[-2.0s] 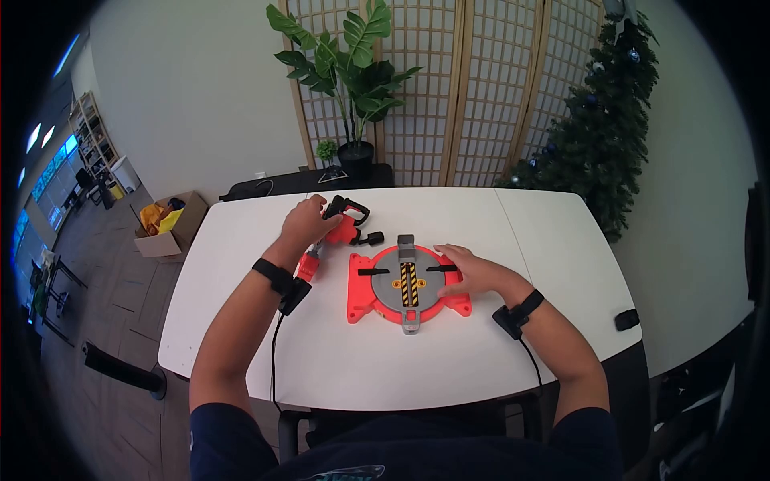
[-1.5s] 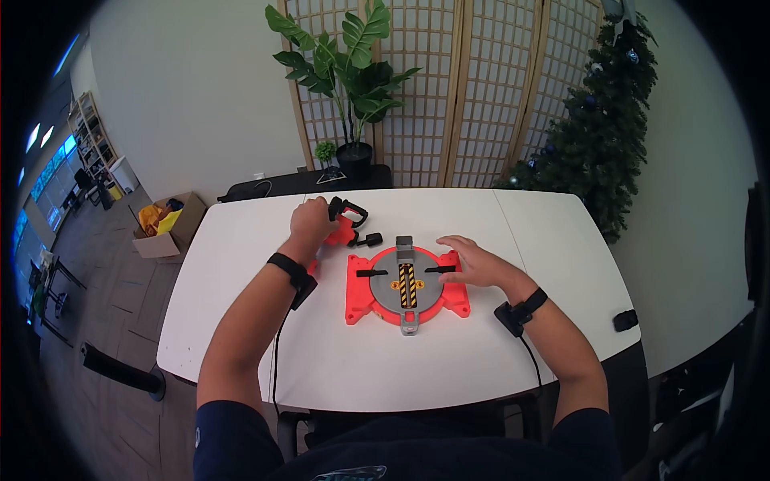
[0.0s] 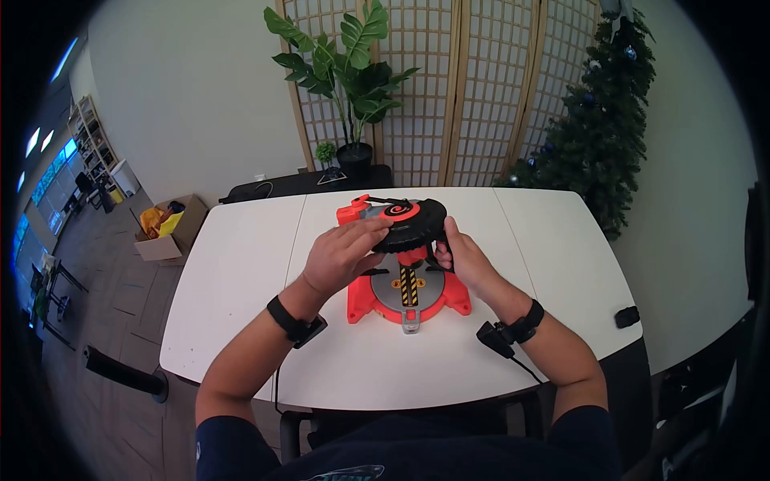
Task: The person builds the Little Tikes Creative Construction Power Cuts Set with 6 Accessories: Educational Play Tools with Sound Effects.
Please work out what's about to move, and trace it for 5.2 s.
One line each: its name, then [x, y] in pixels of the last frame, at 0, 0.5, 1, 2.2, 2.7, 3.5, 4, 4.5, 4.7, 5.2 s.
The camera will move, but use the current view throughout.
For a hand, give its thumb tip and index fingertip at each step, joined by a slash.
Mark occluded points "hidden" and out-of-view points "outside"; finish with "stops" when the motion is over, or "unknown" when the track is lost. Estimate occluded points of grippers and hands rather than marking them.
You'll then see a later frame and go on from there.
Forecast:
orange and black toy saw head: [404, 224] [418, 227] [419, 235] [419, 230] [418, 220] [411, 226] [410, 228] [410, 236] stops
left hand: [378, 250]/[383, 230] [364, 246]/[356, 221] [372, 246]/[364, 232] [393, 241]/[391, 222] [400, 242]/[393, 220] [409, 245]/[410, 218] [410, 253]/[422, 233] [403, 253]/[408, 227] stops
right hand: [449, 213]/[442, 248] [470, 206]/[464, 243] [457, 227]/[471, 243] [437, 225]/[465, 233] [421, 196]/[457, 214] [405, 198]/[445, 214] [400, 198]/[440, 216] [399, 211]/[439, 229] stops

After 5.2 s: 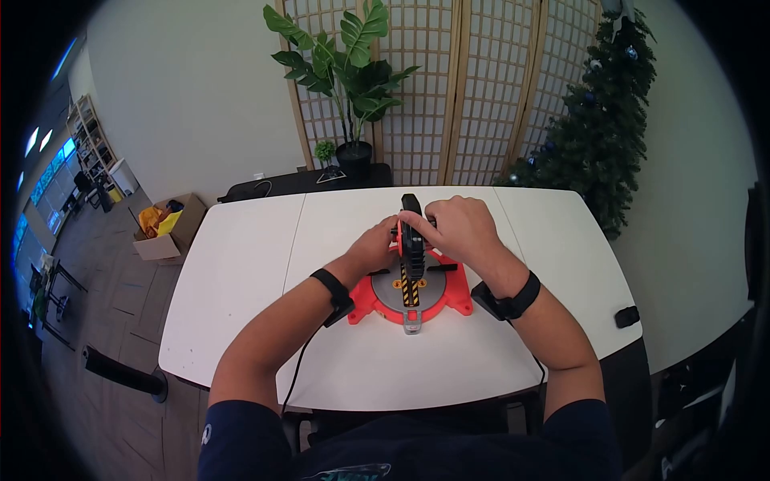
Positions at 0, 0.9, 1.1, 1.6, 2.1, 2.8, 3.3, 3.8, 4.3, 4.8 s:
orange and black toy saw head: [413, 237] [417, 233] [417, 234] [419, 236] [421, 244] [426, 263] [426, 266] [426, 265] [422, 243] [416, 230]
left hand: [404, 251]/[408, 221] [399, 250]/[394, 223] [409, 251]/[412, 220] [407, 250]/[413, 223] [402, 261]/[394, 215] [388, 315]/[371, 267] [388, 314]/[373, 267] [387, 313]/[372, 265] [383, 306]/[375, 257] [376, 302]/[374, 252]
right hand: [403, 213]/[442, 231] [415, 215]/[446, 221] [416, 215]/[448, 223] [415, 214]/[449, 224] [423, 243]/[451, 242] [428, 297]/[457, 279] [430, 304]/[455, 285] [430, 301]/[456, 282] [436, 254]/[453, 240] [465, 210]/[467, 196]

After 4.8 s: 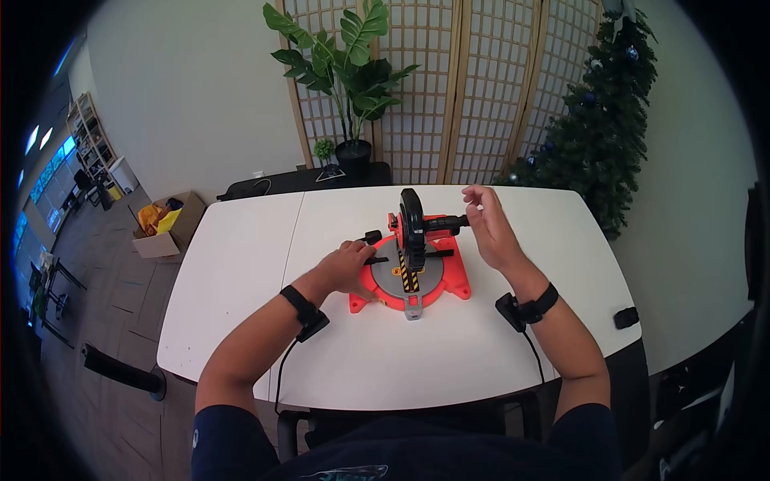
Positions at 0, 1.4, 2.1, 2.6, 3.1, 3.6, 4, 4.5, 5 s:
black threaded knob: [372, 237] [362, 229] [414, 298] [445, 281] [462, 259] [459, 259] [462, 256] [457, 248] [456, 251]
left hand: [373, 300]/[372, 250] [350, 231]/[345, 230] [395, 298]/[390, 292] [376, 287]/[368, 247] [367, 302]/[358, 243] [368, 299]/[363, 246] [368, 299]/[362, 249] [367, 291]/[359, 244] [367, 290]/[362, 238]
right hand: [463, 207]/[464, 193] [457, 267]/[458, 268] [412, 308]/[410, 290] [446, 286]/[442, 276] [459, 250]/[458, 258] [454, 246]/[449, 253] [462, 241]/[449, 251] [460, 233]/[446, 243] [451, 241]/[446, 249]

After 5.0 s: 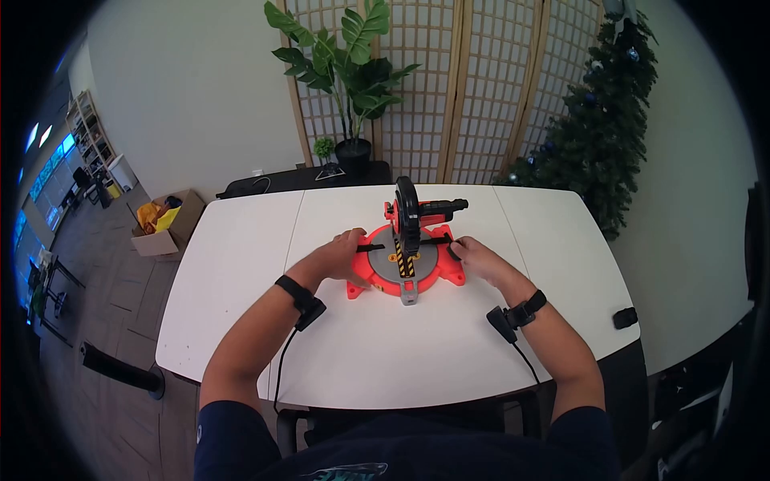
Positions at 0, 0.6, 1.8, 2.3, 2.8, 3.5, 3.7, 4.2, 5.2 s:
black threaded knob: [456, 249] [424, 314] [452, 252] [434, 310] [429, 309] stops
right hand: [451, 239]/[447, 246] [418, 306]/[421, 314] [446, 243]/[445, 250] [426, 304]/[434, 309] [418, 310]/[426, 307] [415, 311]/[428, 300] stops

